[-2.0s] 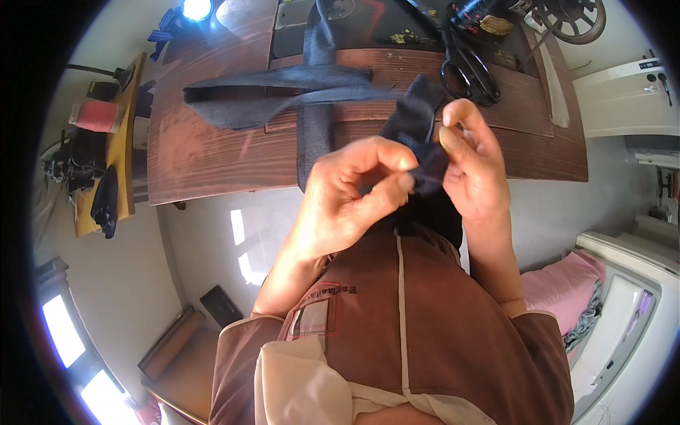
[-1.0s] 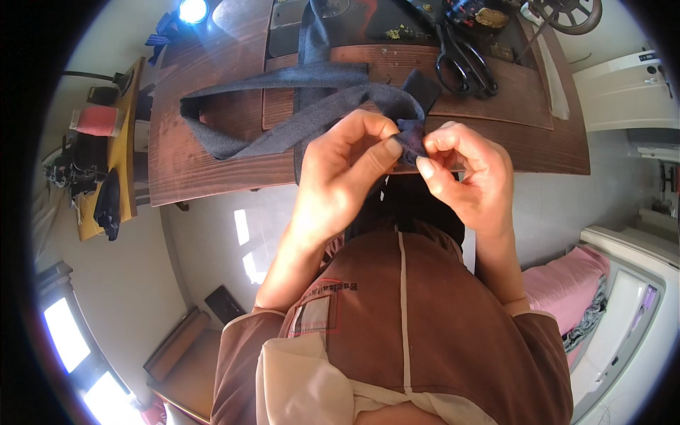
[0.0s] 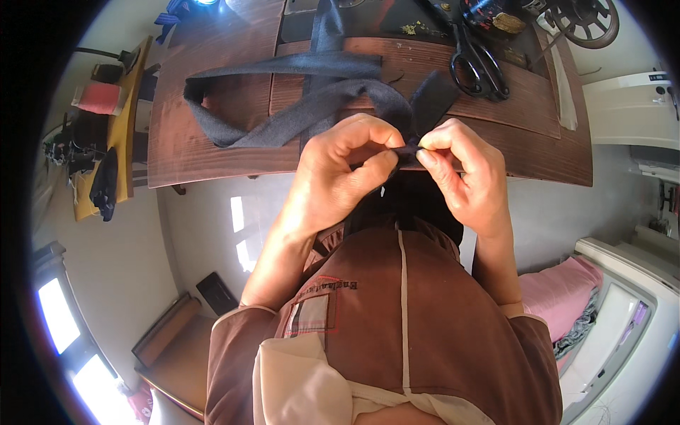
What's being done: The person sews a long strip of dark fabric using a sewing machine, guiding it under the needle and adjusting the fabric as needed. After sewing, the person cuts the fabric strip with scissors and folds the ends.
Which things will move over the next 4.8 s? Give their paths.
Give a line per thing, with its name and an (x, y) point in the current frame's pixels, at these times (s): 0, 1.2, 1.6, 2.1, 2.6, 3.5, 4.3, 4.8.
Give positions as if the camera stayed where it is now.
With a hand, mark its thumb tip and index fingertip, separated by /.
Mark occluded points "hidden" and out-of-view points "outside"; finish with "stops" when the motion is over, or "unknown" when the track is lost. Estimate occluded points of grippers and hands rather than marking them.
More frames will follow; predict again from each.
dark fabric strip with folded end: (289, 121) (311, 94) (314, 87) (292, 99) (295, 100) (295, 91) (278, 92) (282, 101)
left hand: (394, 160)/(395, 150) (412, 147)/(387, 133) (401, 149)/(392, 122) (385, 138)/(392, 126) (405, 136)/(391, 105) (376, 136)/(375, 115) (382, 129)/(372, 109) (394, 127)/(401, 119)
right hand: (419, 155)/(427, 152) (422, 163)/(423, 140) (424, 138)/(435, 130) (414, 142)/(426, 144) (436, 136)/(448, 139) (419, 132)/(435, 134) (419, 101)/(437, 106) (443, 92)/(448, 83)

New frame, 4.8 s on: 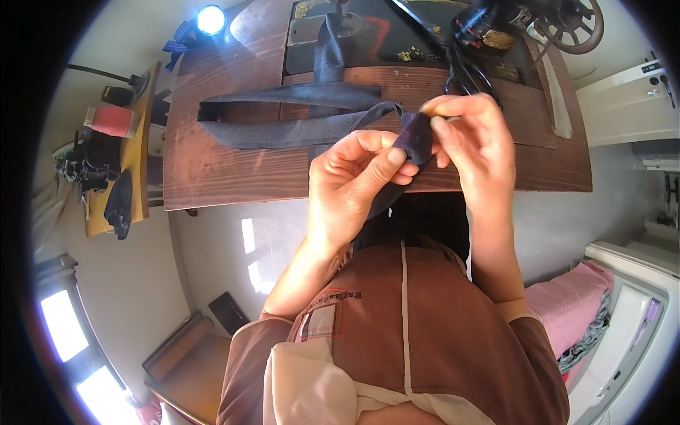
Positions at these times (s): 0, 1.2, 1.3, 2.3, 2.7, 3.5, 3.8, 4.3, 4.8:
dark fabric strip with folded end: (292, 133) (298, 134) (291, 134) (362, 38) (396, 286) (478, 320) (396, 177) (373, 133) (287, 91)
long dark fabric strip: (382, 202) (382, 202) (382, 202) (382, 202) (382, 202) (274, 193) (258, 110) (264, 114) (267, 32)
left hand: (395, 154)/(401, 146) (383, 171)/(367, 157) (387, 173)/(373, 155) (155, 161)/(143, 133) (259, 324)/(262, 307) (279, 101)/(285, 81) (262, 38)/(269, 24) (278, 43)/(278, 30) (258, 23)/(266, 22)
right hand: (438, 119)/(442, 109) (411, 151)/(403, 156) (414, 150)/(406, 156) unknown

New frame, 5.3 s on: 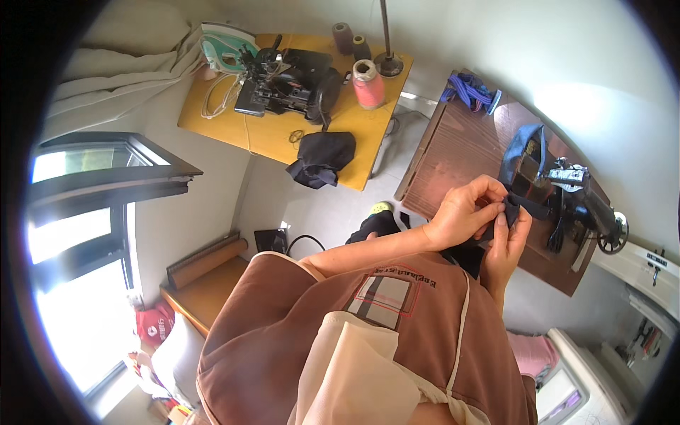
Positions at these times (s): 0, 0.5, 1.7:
dark fabric strip with folded end: (508, 216) (492, 276) (487, 198)
left hand: (499, 207)/(503, 196) (436, 264)/(449, 255) (515, 146)/(527, 153)
right hand: (503, 214)/(509, 201) (539, 290)/(538, 267) (546, 240)/(553, 232)

